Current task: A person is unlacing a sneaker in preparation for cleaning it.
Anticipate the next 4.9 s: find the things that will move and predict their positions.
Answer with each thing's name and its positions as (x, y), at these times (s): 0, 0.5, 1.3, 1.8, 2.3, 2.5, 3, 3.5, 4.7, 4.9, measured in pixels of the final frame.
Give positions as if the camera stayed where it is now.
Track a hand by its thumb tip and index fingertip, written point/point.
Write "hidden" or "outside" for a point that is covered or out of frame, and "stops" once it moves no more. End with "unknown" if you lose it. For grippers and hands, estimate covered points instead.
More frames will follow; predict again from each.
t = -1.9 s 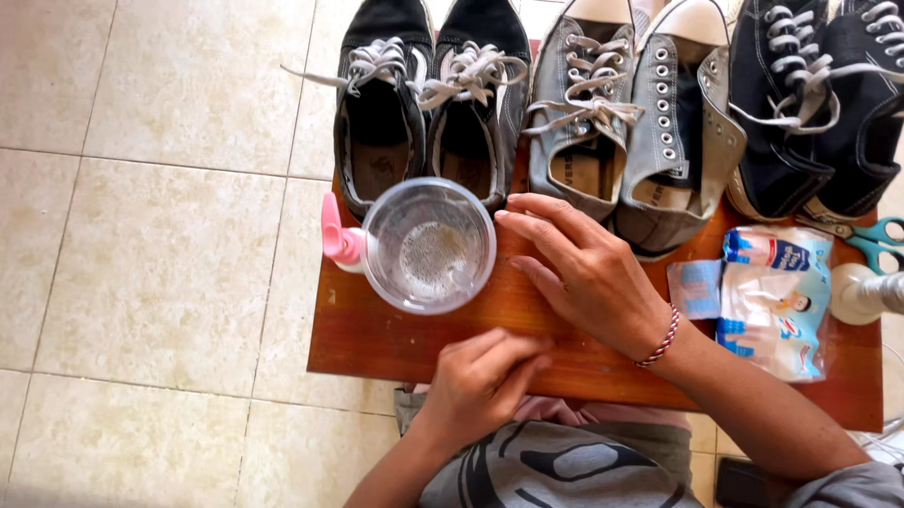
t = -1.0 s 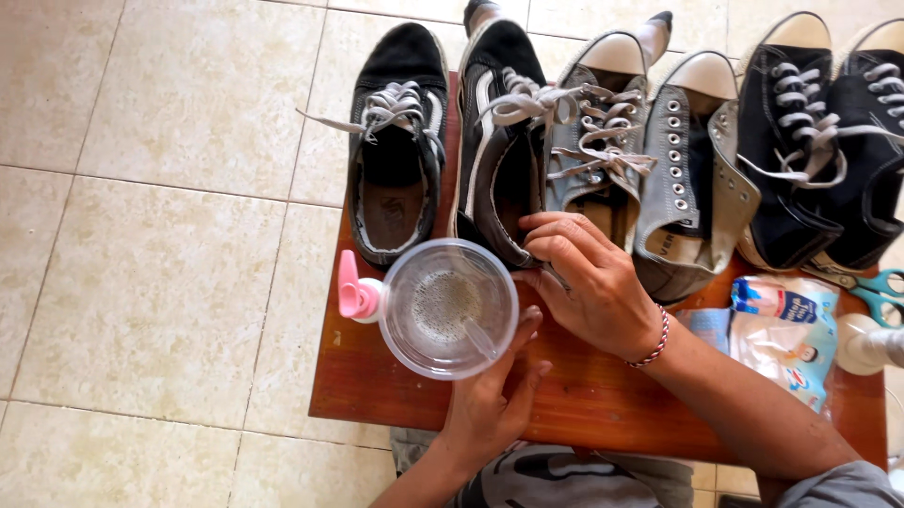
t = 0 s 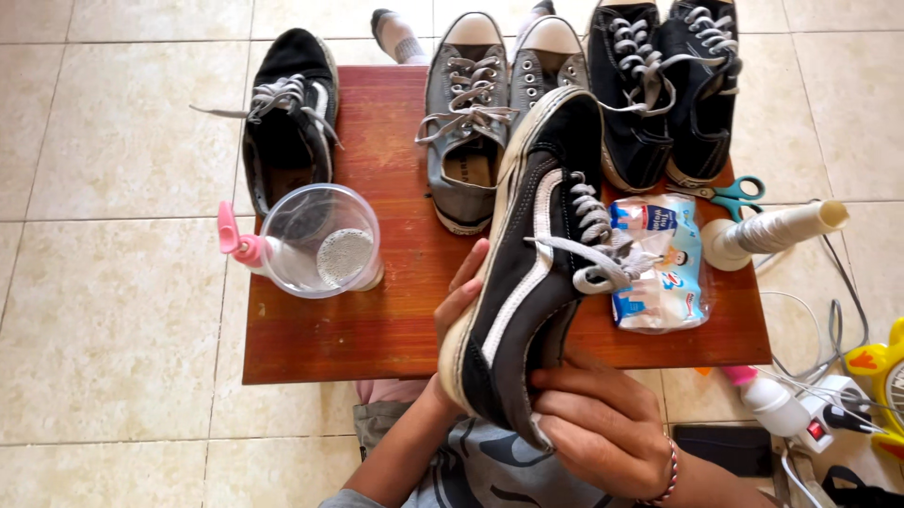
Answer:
black sneaker with white side stripe: (525, 268) (497, 314) (518, 327) (511, 292) (503, 282) (501, 275) (500, 274) (507, 248) (539, 203) (527, 203)
white shoelace: (596, 243) (531, 296) (575, 344) (568, 297) (543, 290) (547, 290) (541, 284) (548, 265) (563, 227) (547, 221)
gray canvas sneaker with laces: (468, 120) (468, 120) (471, 116) (467, 82) (465, 78) stops
gray canvas sneaker without laces: (548, 68) (548, 68) (552, 112) (550, 72) (548, 76) (546, 77) (549, 70) (548, 49) stops
left hand: (507, 323)/(483, 280) (469, 345)/(467, 286) (439, 316)/(455, 271) (436, 276)/(459, 246) (428, 228)/(473, 215) (437, 220)/(480, 210) (431, 212)/(476, 209) (443, 177)/(493, 180) (538, 316)/(471, 223) (525, 297)/(467, 222)
right hand: (547, 444)/(537, 423) (661, 318)/(688, 278) (496, 217)/(493, 192) (502, 168)/(502, 144) (491, 162)/(497, 140) (497, 156)/(498, 141) (493, 161)/(502, 140) (551, 199)/(543, 158) (571, 240)/(562, 218) (560, 238)/(555, 207)

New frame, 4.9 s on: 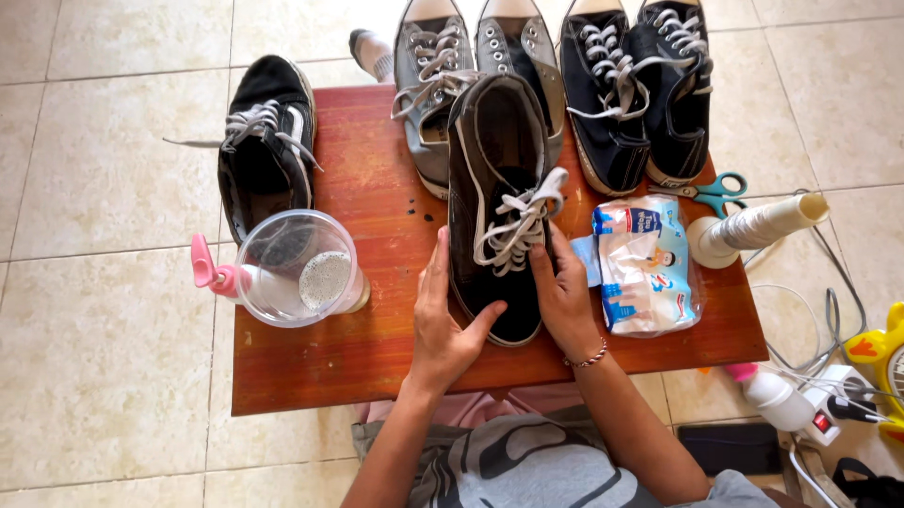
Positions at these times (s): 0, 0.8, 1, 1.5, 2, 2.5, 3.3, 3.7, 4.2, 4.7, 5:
clear plastic cup: (302, 271) (302, 271) (304, 247) (348, 214) (368, 181) stops
white bottle with pink pump: (236, 281) (236, 281) (239, 261) (284, 248) (325, 205) stops
left hand: (506, 303)/(441, 231) (328, 323)/(283, 336) (286, 279)/(203, 262) (322, 258)/(279, 234) (360, 229)/(314, 197) (376, 270)/(351, 257) (490, 286)/(486, 281) (466, 325)/(459, 298) (497, 217)/(519, 214) (490, 219)/(511, 224) (485, 218)/(510, 225)
right hand: (537, 241)/(531, 211) (377, 319)/(412, 238) (316, 309)/(351, 207) (345, 257)/(386, 189) (350, 252)/(424, 179) (551, 231)/(574, 213) (577, 199)/(573, 205) (689, 256)/(656, 239) (553, 215)/(524, 206) (530, 217)/(523, 198) (536, 212)/(535, 208)

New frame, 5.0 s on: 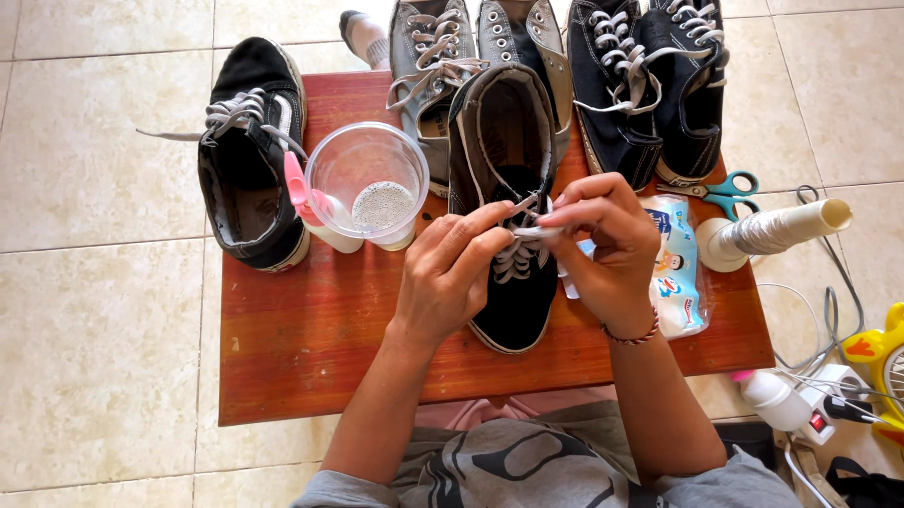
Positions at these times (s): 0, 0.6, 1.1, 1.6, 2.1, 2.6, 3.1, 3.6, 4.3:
white shoelace: (521, 237) (534, 223) (537, 231) (521, 240) (509, 234) (531, 232) stops
left hand: (488, 229)/(515, 237) (527, 249)/(518, 238) (518, 280)/(518, 289) (477, 362)/(457, 371) (513, 248)/(506, 223) (519, 227)/(522, 201) (514, 213)/(517, 211) (525, 212)/(530, 197) (518, 220)/(540, 199)
right hand: (542, 222)/(541, 217) (770, 256)/(678, 286) (606, 246)/(568, 220) (566, 226)/(575, 205) (526, 206)/(516, 206) (560, 202)/(562, 189) (538, 206)/(531, 185) (543, 203)/(546, 184) (546, 203)/(548, 184)

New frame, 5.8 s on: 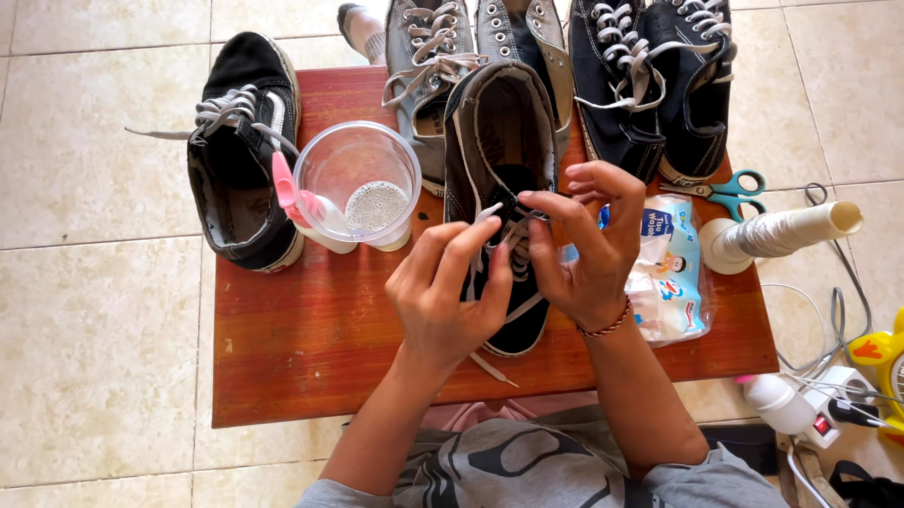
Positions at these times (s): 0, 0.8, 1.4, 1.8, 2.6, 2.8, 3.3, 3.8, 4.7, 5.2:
white shoelace: (517, 243) (524, 235) (529, 233) (527, 236) (523, 238) (513, 243) (521, 245) (529, 247) (536, 242) (548, 249)
left hand: (496, 242)/(498, 221) (495, 223)/(489, 217) (488, 226)/(483, 221) (487, 226)/(481, 221) (485, 225)/(479, 223) (484, 225)/(481, 222) (486, 228)/(484, 215) (518, 230)/(525, 226) (526, 227)/(530, 227) (547, 239)/(545, 216)
right hand: (540, 214)/(529, 194) (537, 231)/(546, 193) (661, 194)/(640, 198) (576, 229)/(572, 210) (615, 210)/(604, 198) (501, 220)/(510, 209) (672, 291)/(591, 292) (536, 212)/(537, 183) (546, 209)/(547, 186) (555, 207)/(553, 186)

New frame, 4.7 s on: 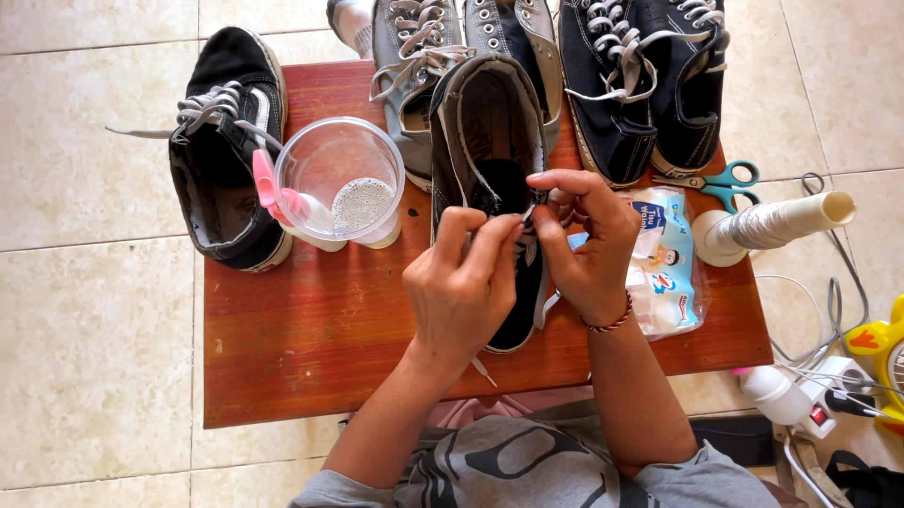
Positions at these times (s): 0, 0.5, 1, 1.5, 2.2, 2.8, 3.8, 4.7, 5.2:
black sneaker with white side stripe: (490, 199) (490, 198) (490, 203) (493, 202) (491, 204) (489, 191) (490, 206) (491, 221) (486, 200)
white shoelace: (524, 237) (536, 244) (513, 246) (519, 238) (514, 242) (527, 230) (510, 246) (506, 258) (483, 240)
left hand: (513, 222)/(517, 222) (534, 234)/(533, 210) (499, 256)/(506, 256) (518, 251)/(512, 223) (486, 245)/(506, 221) (512, 228)/(522, 191) (489, 266)/(496, 262) (531, 313)/(517, 288) (511, 276)/(491, 269)
right hand: (534, 203)/(535, 180) (544, 201)/(541, 179) (544, 202)/(540, 183) (544, 202)/(541, 182) (540, 203)/(537, 184) (547, 204)/(538, 190) (541, 201)/(535, 187) (539, 214)/(533, 197) (503, 230)/(500, 218)

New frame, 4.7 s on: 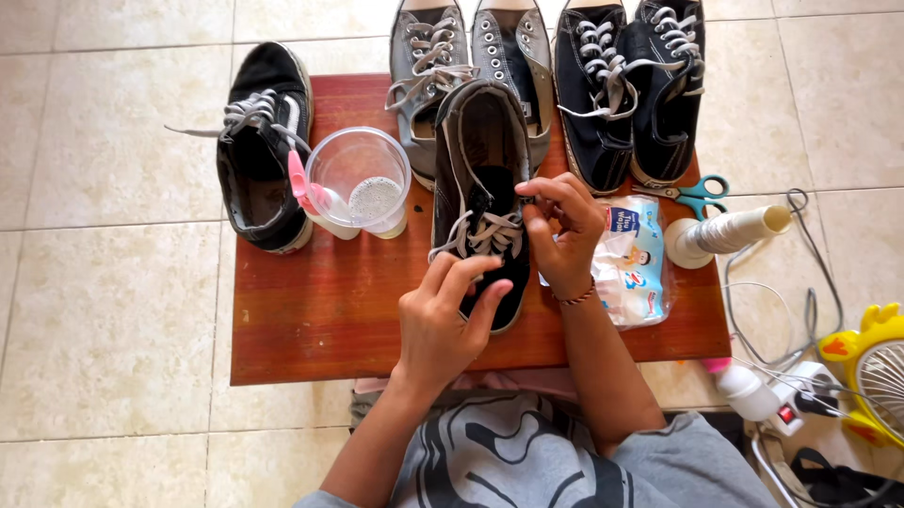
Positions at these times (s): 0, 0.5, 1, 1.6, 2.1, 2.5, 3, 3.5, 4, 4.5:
black sneaker with white side stripe: (482, 206) (478, 188) stops
white shoelace: (492, 236) (473, 221) (498, 227) (476, 211) (486, 211) (487, 220) (500, 227) (489, 227) (510, 220) (486, 210)
left hand: (510, 282)/(499, 261) (495, 252)/(479, 245) (472, 222)/(463, 205) (462, 224)/(459, 203) (450, 226)/(448, 204) (462, 225)/(456, 218) (495, 214)/(497, 212) (452, 270)/(454, 260) (509, 210)/(509, 203) (406, 295)/(435, 304)
right hand: (522, 202)/(518, 187) (492, 214)/(489, 203) (532, 236)/(527, 243) (480, 212)/(477, 196) (643, 203)/(626, 194) (535, 243)/(524, 269) (508, 195)/(508, 165) (525, 195)/(528, 172) (519, 194)/(522, 171) (528, 194)/(528, 175)

